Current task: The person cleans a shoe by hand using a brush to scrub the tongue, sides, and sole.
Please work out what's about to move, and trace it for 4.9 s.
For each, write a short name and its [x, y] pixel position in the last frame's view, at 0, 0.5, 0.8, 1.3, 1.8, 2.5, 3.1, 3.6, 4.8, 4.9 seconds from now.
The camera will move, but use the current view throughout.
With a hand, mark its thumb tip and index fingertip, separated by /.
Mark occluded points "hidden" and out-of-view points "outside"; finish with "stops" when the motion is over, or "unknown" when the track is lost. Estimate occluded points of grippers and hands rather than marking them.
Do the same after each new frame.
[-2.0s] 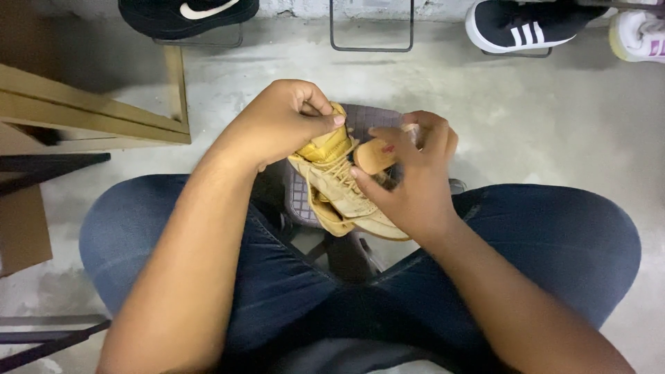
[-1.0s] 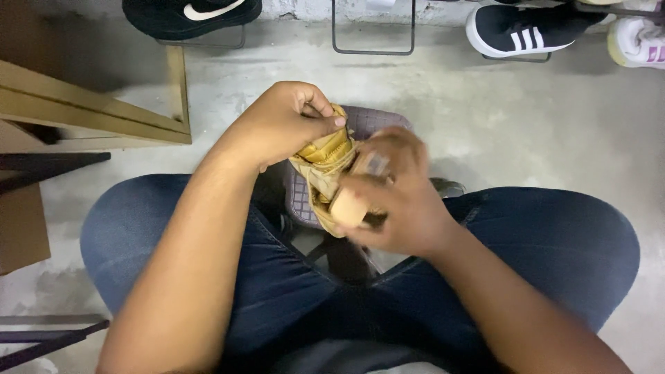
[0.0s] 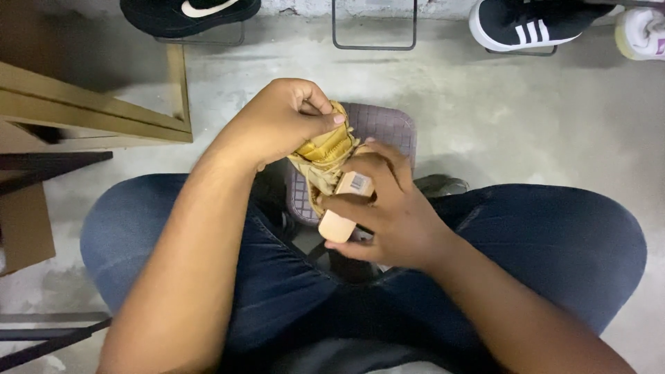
tan high-top sneaker: [330, 168] [340, 179] [331, 168] [341, 180] [337, 175] [337, 173] [334, 166] [343, 175] [348, 169] [343, 168]
wooden shoe brush with black bristles: [347, 205] [387, 158] [353, 205] [395, 159] [377, 180] [372, 197] [350, 210] [398, 165] [345, 247] [359, 220]
left hand: [343, 118]/[334, 125] [345, 120]/[336, 125] [342, 122]/[334, 123] [343, 119]/[337, 123] [344, 121]/[335, 124] [340, 118]/[331, 123] [340, 116]/[331, 121] [342, 117]/[331, 121] [344, 114]/[317, 109] [344, 116]/[316, 107]
right hand: [327, 244]/[324, 203] [355, 185]/[375, 141] [333, 247]/[333, 204] [367, 185]/[382, 142] [351, 214]/[362, 166] [348, 236]/[355, 192] [331, 243]/[329, 210] [363, 192]/[383, 148] [333, 288]/[329, 247] [344, 255]/[344, 215]

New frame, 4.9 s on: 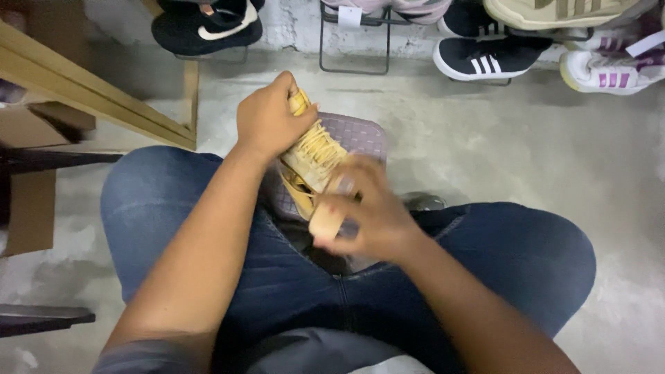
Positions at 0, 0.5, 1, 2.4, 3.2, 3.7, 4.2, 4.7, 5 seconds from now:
tan high-top sneaker: [320, 159] [319, 158] [334, 160] [324, 154] [317, 156] [312, 155] [309, 152] stops
wooden shoe brush with black bristles: [334, 208] [336, 205] [318, 250] [385, 143] [374, 159] [357, 171] [344, 205] [361, 172] [332, 188]
left hand: [319, 108]/[291, 100] [319, 108]/[290, 96] [327, 99]/[298, 89] [314, 100]/[287, 90] [308, 104]/[289, 91] stops
right hand: [321, 242]/[318, 203] [317, 247]/[321, 195] [305, 299]/[297, 246] [356, 164]/[376, 132] [349, 180]/[360, 144] [338, 205]/[341, 161] [332, 250]/[322, 210] [339, 204]/[349, 166] [314, 222]/[321, 179]

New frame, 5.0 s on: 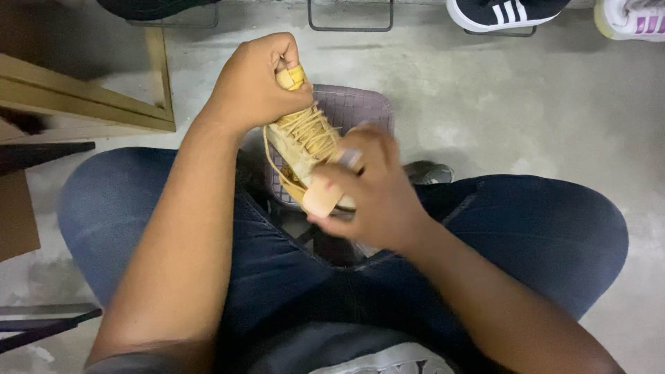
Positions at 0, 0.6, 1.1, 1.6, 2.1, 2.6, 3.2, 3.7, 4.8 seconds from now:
tan high-top sneaker: [309, 143] [304, 141] [304, 135] [307, 135] [312, 167] [336, 151] [316, 153] stops
wooden shoe brush with black bristles: [332, 184] [350, 198] [374, 174] [390, 145] [377, 179] [409, 134] [376, 158] stops
left hand: [305, 93]/[286, 81] [292, 80]/[272, 71] [289, 77]/[264, 69] [284, 74]/[260, 65] [299, 87]/[278, 75] [316, 76]/[293, 77] [247, 63]/[248, 77] [293, 161]/[286, 139] [268, 70]/[274, 61]
right hand: [313, 219]/[321, 175] [326, 250]/[328, 202] [346, 203]/[359, 156] [374, 152]/[382, 131] [360, 265]/[353, 160] [392, 165]/[403, 134] [338, 186]/[354, 146] [339, 190]/[360, 144] [348, 186]/[360, 144]

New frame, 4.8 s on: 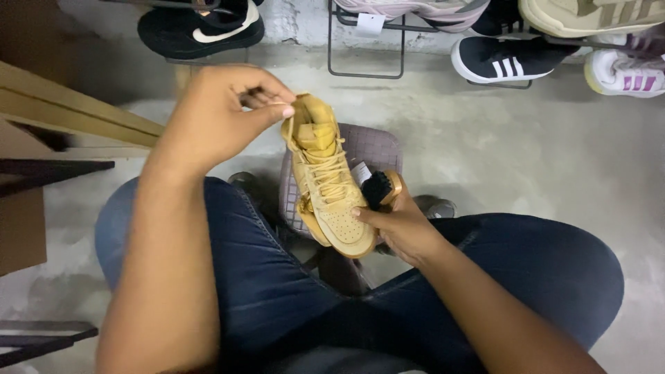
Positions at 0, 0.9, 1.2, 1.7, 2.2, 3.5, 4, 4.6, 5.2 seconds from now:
left hand: [290, 107]/[296, 100] [285, 128]/[307, 134] [289, 151]/[298, 148] [323, 157]/[323, 148] [336, 161]/[347, 157] [331, 167]/[351, 131] [348, 170]/[323, 135] [294, 129]/[305, 118] [317, 137]/[305, 129]

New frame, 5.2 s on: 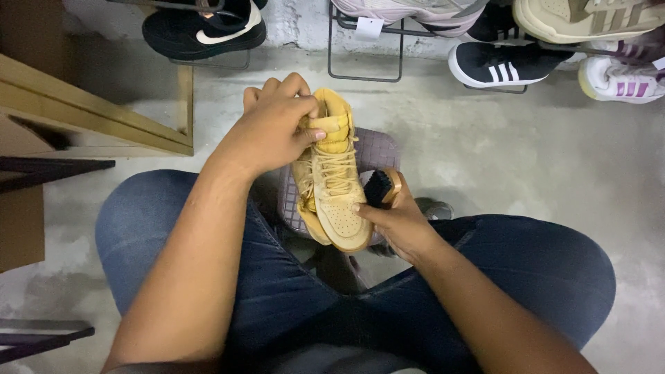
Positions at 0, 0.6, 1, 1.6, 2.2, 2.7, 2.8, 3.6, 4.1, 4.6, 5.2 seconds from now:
tan high-top sneaker: [335, 173] [334, 171] [339, 173] [336, 170] [342, 169] [347, 150] [347, 147] [326, 153] [329, 154] [328, 152] [331, 144]
wooden shoe brush with black bristles: [383, 187] [384, 185] [391, 188] [387, 185] [390, 184] [424, 176] [435, 175] [350, 186] [350, 191] [357, 182] [372, 172]
left hand: [319, 137]/[307, 130] [328, 122]/[312, 106] [384, 166]/[386, 165] [409, 261]/[407, 221] [348, 116]/[313, 82] [327, 105]/[325, 97] [320, 103]/[316, 96] [312, 109]/[306, 98] [319, 110]/[311, 98] [323, 106]/[305, 78] [334, 96]/[320, 92]
right hand: [346, 207]/[369, 178] [346, 202]/[371, 180] [349, 202]/[377, 183] [350, 203]/[374, 180] [352, 198]/[370, 173] [403, 177]/[411, 150] [407, 175]/[428, 149] [324, 214]/[350, 168] [345, 195]/[353, 173] [339, 189]/[352, 164] [369, 173]/[370, 150]

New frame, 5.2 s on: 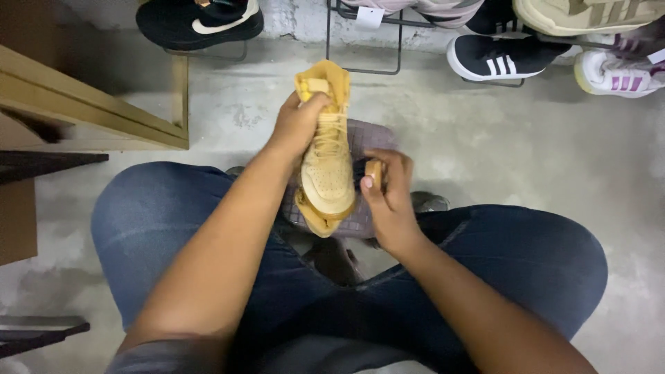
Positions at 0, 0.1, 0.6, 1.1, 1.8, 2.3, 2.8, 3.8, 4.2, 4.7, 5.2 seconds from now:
tan high-top sneaker: [328, 143] [331, 138] [352, 198] [339, 230] [303, 189] [339, 185] [378, 164] [341, 162] [347, 173] [349, 162] [349, 167]
wooden shoe brush with black bristles: [370, 173] [381, 174] [391, 166] [412, 121] [371, 120] [383, 117] [436, 102] [456, 81] [400, 105] [404, 87] [405, 84]
left hand: [331, 95]/[317, 90] [325, 85]/[331, 101] [364, 147]/[397, 183] [328, 150]/[332, 219] [208, 142]/[262, 124] [249, 121]/[301, 124] [382, 111]/[393, 77] [320, 103]/[348, 91] [341, 110]/[370, 104] [337, 102]/[370, 96] [338, 105]/[368, 95]
right hand: [367, 174]/[368, 150] [369, 184]/[380, 147] [393, 184]/[395, 142] [409, 113]/[409, 89] [412, 93]/[396, 103] [395, 124]/[389, 119] [474, 84]/[402, 95] [504, 79]/[465, 63] [369, 137]/[393, 85] [387, 98]/[406, 60] [369, 106]/[398, 61]

